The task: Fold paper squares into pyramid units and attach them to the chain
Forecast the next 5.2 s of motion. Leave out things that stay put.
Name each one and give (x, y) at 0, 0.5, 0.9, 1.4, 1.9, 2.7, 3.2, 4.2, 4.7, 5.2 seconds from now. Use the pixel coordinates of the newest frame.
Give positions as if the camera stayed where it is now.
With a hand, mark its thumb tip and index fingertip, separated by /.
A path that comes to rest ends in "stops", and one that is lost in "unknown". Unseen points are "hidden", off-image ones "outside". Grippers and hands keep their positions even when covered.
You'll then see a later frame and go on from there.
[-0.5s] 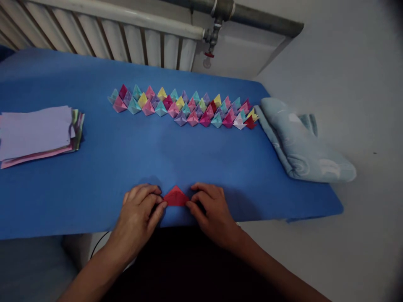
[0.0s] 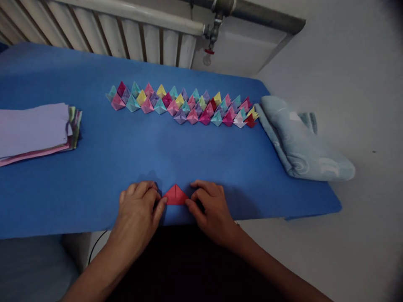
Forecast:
left hand: (166, 195)/(161, 200) (165, 196)/(161, 199) (165, 196)/(160, 200) (168, 208)/(182, 203) (168, 205)/(178, 201) (162, 198)/(160, 184) (169, 214)/(175, 202) (170, 215)/(176, 202) (173, 211)/(176, 204) (176, 200)/(173, 198)
right hand: (189, 199)/(191, 203) (191, 199)/(192, 204) (190, 199)/(192, 204) (187, 198)/(192, 202) (182, 200)/(179, 204) (177, 199)/(175, 198) (175, 197)/(177, 195) (178, 211)/(172, 201) (197, 216)/(190, 207) (214, 214)/(206, 210)

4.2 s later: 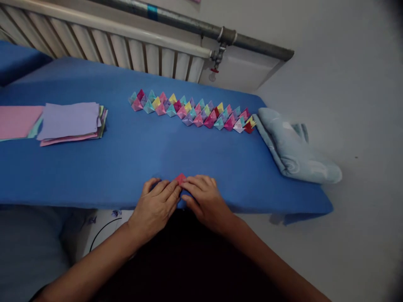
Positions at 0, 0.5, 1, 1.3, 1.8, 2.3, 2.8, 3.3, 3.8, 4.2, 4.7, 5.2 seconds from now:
red origami paper: (181, 180) (185, 185) (187, 184) (187, 184) (186, 169) (197, 166) (186, 154) (186, 152) (186, 154) (190, 156) (194, 159) (191, 173)
left hand: (177, 196)/(183, 187) (180, 193)/(182, 189) (183, 186)/(179, 185) (185, 186)/(179, 186) (177, 174)/(179, 173) (194, 176)/(194, 168) (181, 161)/(182, 156) (181, 157)/(183, 162) (182, 161)/(184, 162) (184, 166)/(186, 163) (186, 172)/(190, 162) (175, 168)/(176, 160)
right hand: (184, 193)/(179, 185) (200, 200)/(194, 193) (215, 196)/(208, 193) (216, 196)/(208, 193) (204, 190)/(201, 192) (196, 173)/(190, 171) (187, 159)/(185, 167) (189, 158)/(184, 162) (192, 159)/(184, 160) (191, 160)/(184, 157) (195, 162)/(188, 160) (192, 171)/(187, 170)

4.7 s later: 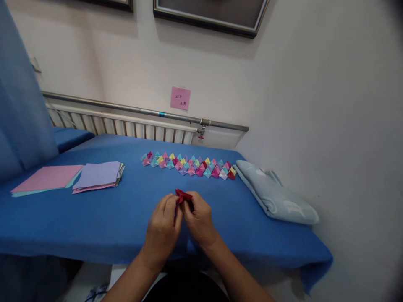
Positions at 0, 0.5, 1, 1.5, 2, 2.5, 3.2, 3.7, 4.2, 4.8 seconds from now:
red origami paper: (183, 196) (181, 206) (177, 217) (181, 224) (180, 220) (181, 214) (175, 213) (175, 215) (174, 220) (174, 226)
left hand: (178, 206)/(180, 198) (171, 202)/(171, 198) (171, 206)/(171, 205) (172, 213)/(172, 212) (173, 212)/(171, 212) (175, 222)/(178, 208) (172, 214)/(172, 212) (170, 214)/(171, 213) (173, 218)/(169, 210) (172, 218)/(173, 224)
right hand: (184, 199)/(180, 198) (182, 204)/(178, 204) (174, 215)/(174, 216) (175, 221)/(173, 218) (177, 218)/(174, 217) (180, 213)/(176, 210) (183, 216)/(176, 212) (183, 218)/(177, 216) (176, 212)/(177, 208) (174, 212)/(173, 217)

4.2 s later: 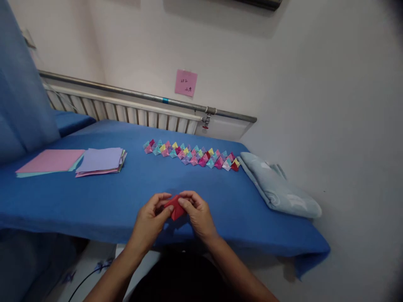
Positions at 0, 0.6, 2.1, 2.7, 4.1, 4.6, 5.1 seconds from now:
red origami paper: (176, 207) (176, 212) (173, 213) (168, 219) stops
left hand: (176, 205)/(171, 197) (175, 205)/(175, 211) (175, 218)/(168, 230) (160, 218)/(168, 218) (164, 222)/(167, 218) (163, 220)/(166, 217) (163, 217)/(164, 217)
right hand: (179, 199)/(179, 196) (177, 200)/(175, 204) (176, 200)/(176, 208) (166, 206)/(167, 207) (172, 223)/(169, 218) (174, 220)/(170, 217) (174, 215)/(172, 217)

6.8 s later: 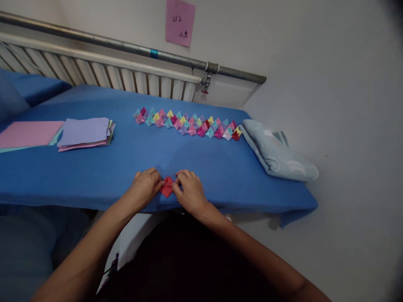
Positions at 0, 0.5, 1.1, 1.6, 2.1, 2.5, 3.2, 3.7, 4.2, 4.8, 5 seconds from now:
red origami paper: (167, 187) (168, 187) (169, 187) (168, 186) (168, 185) (168, 186) (167, 186) (169, 187) (168, 187) (169, 173) (172, 172)
left hand: (163, 180)/(159, 185) (164, 179)/(159, 184) (165, 185)/(168, 184) (162, 191)/(170, 187) (160, 192)/(171, 187) (159, 196)/(170, 185) (157, 200)/(167, 187) (165, 187)/(165, 191) (165, 184)/(172, 179) (168, 173)/(161, 174) (171, 175)/(166, 176)
right hand: (175, 182)/(175, 185) (175, 181)/(175, 185) (175, 181)/(175, 185) (174, 182)/(176, 185) (174, 182)/(175, 178) (167, 179)/(171, 174) (167, 179)/(170, 174) (182, 184)/(185, 177) (183, 183)/(184, 177) (173, 181)/(174, 176) (172, 179)/(171, 176)

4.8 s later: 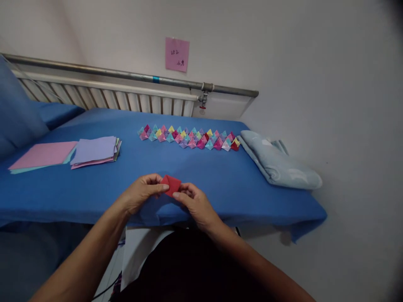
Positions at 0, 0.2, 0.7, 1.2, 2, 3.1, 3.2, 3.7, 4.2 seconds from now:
red origami paper: (171, 185) (173, 184) (172, 190) (177, 202) stops
left hand: (169, 186)/(163, 187) (172, 188)/(167, 189) (170, 193)/(168, 192) (175, 198)/(176, 200) (169, 205)/(172, 200) (169, 205)/(175, 201) stops
right hand: (174, 193)/(175, 189) (173, 191)/(172, 188) (174, 193)/(171, 193) (179, 199)/(176, 197) (180, 205)/(177, 203) (182, 209)/(174, 204) (182, 209)/(174, 204) (181, 206)/(178, 203) (181, 207)/(178, 204)

